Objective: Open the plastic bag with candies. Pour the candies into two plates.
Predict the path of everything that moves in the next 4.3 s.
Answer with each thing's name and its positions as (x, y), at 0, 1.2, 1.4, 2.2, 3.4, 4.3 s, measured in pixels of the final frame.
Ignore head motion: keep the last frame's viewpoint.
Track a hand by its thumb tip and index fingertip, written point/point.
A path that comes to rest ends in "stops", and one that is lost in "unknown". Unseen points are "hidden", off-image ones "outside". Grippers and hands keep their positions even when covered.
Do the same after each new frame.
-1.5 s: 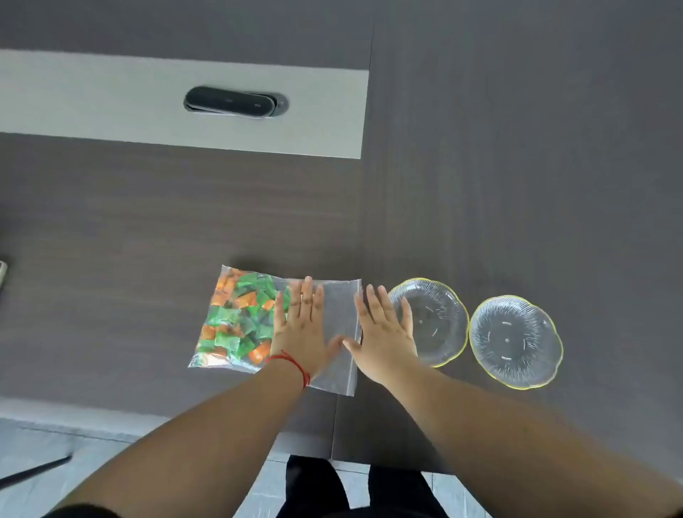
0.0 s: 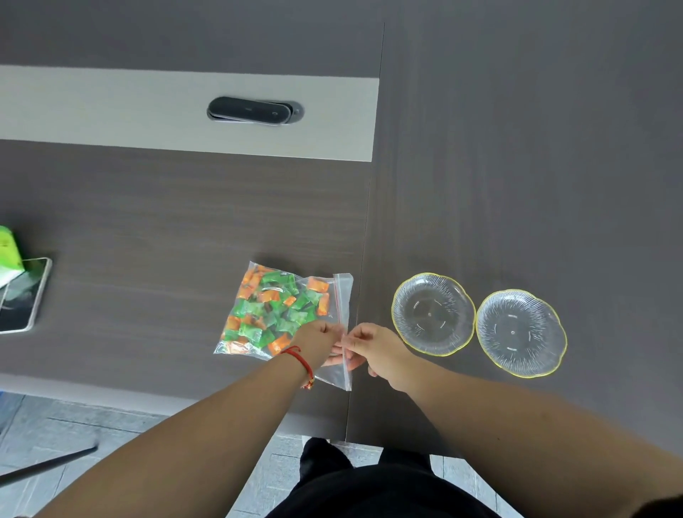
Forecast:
clear plastic zip bag: (286, 323) (317, 323) (312, 319) (347, 286) (392, 289) (381, 287)
left hand: (342, 330)/(343, 336) (320, 288)/(310, 303) (324, 287)/(320, 294) (273, 321)/(275, 311) (320, 239)/(330, 244) (302, 241)/(311, 246)
right hand: (343, 340)/(350, 350) (324, 353)/(328, 307) (333, 325)/(334, 340) (398, 238)/(392, 256) (472, 292)/(471, 301) (466, 287)/(461, 300)

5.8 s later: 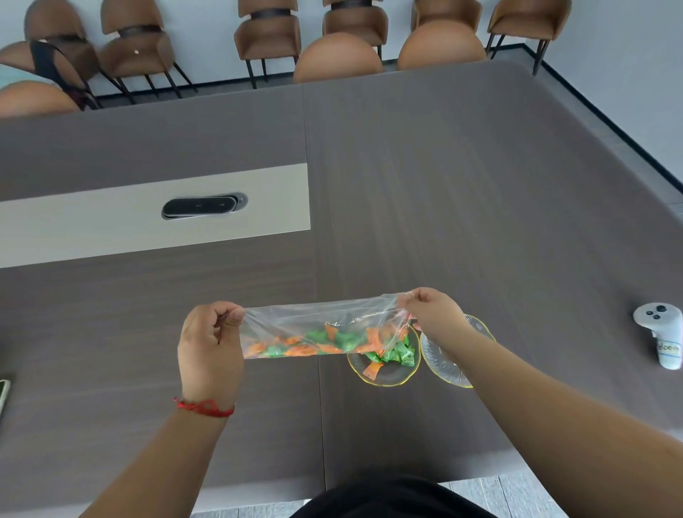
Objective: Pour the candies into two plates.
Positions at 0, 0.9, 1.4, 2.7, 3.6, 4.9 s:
clear plastic zip bag: (323, 329) (340, 332) (313, 333) (418, 318) (422, 306) (467, 308)
left hand: (234, 312)/(242, 314) (263, 308)/(271, 310) (223, 315)/(231, 316) (405, 260)/(409, 266) (447, 243)/(448, 250) (606, 225)/(583, 234)
right hand: (402, 296)/(403, 309) (411, 307)/(411, 318) (396, 297)/(397, 306) (532, 334)/(525, 343) (521, 335)/(516, 342) (552, 336)/(546, 339)

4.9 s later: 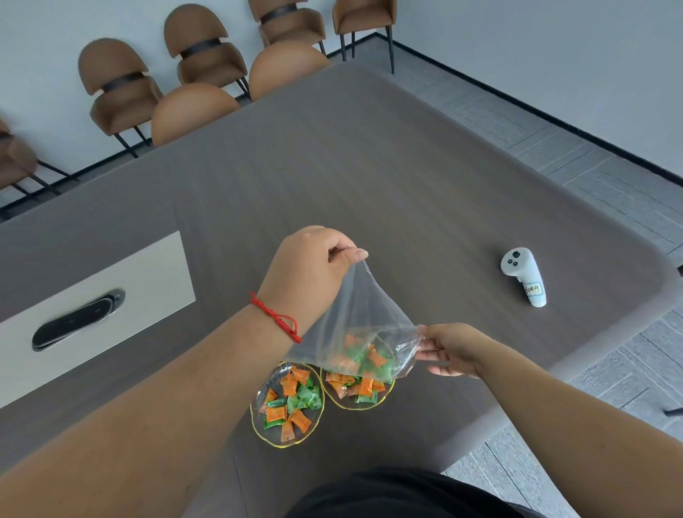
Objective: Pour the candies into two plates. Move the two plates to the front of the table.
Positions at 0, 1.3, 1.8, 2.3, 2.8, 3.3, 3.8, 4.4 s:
clear plastic zip bag: (352, 326) (291, 313) (295, 322) stops
gold-rimmed glass plate: (287, 404) (287, 404) (286, 402) (277, 400) (160, 366) (102, 291) (136, 283) (137, 280)
gold-rimmed glass plate: (359, 372) (359, 372) (358, 369) (355, 369) (258, 313) (183, 250) (205, 251) (194, 251)
left hand: (361, 245)/(351, 257) (228, 380)/(238, 374) (244, 394)/(246, 411) (241, 411)/(249, 418) (133, 385)/(137, 400) (77, 311)/(90, 317) (116, 301)/(126, 303) (121, 297)/(131, 301)
right hand: (418, 331)/(413, 337) (349, 317)/(348, 317) (365, 329)/(377, 332) (373, 337)/(381, 345) (291, 289)/(294, 301) (216, 235)/(220, 245) (230, 244)/(232, 250) (215, 239)/(216, 246)

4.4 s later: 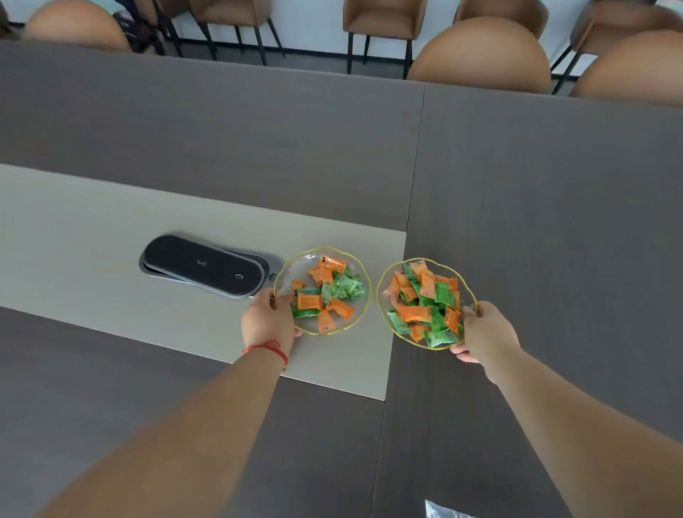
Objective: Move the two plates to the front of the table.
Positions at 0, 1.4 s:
left hand: (282, 292)/(288, 304) (279, 285)/(283, 287)

